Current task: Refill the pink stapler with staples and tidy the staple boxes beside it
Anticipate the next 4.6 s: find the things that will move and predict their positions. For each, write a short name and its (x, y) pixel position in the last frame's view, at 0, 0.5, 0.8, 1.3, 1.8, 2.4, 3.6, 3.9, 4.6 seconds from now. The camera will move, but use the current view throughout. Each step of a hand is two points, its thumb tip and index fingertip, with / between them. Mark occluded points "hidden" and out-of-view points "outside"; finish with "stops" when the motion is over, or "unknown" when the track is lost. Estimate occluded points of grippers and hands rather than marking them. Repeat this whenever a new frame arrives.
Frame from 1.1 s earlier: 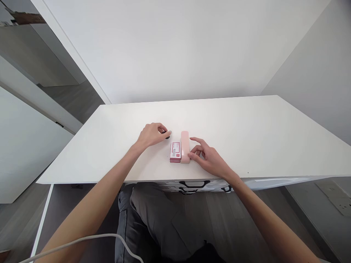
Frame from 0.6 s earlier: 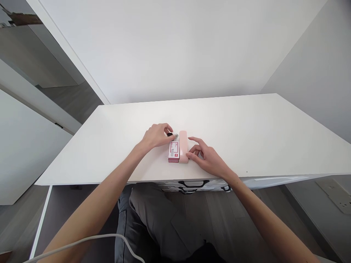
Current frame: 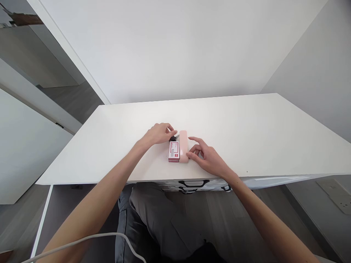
pink stapler: (184, 147) (184, 147) (184, 147) (184, 147) (184, 147) (184, 147) (231, 138) (249, 135) (259, 133)
red and white staple boxes: (174, 151) (174, 151) (174, 151) (174, 151) (174, 151) hidden (223, 142) (239, 139) (248, 138)
small black staple remover: (174, 138) (176, 140) (176, 140) (176, 140) (176, 140) (176, 140) (214, 133) (228, 130) (238, 128)
left hand: (177, 132)/(173, 133) (175, 125)/(172, 132) (149, 127)/(150, 132) (121, 140)/(122, 133) stops
right hand: (187, 153)/(187, 140) (187, 153)/(187, 140) (190, 151)/(190, 140) (141, 179)/(139, 166) (136, 154)/(147, 139) unknown

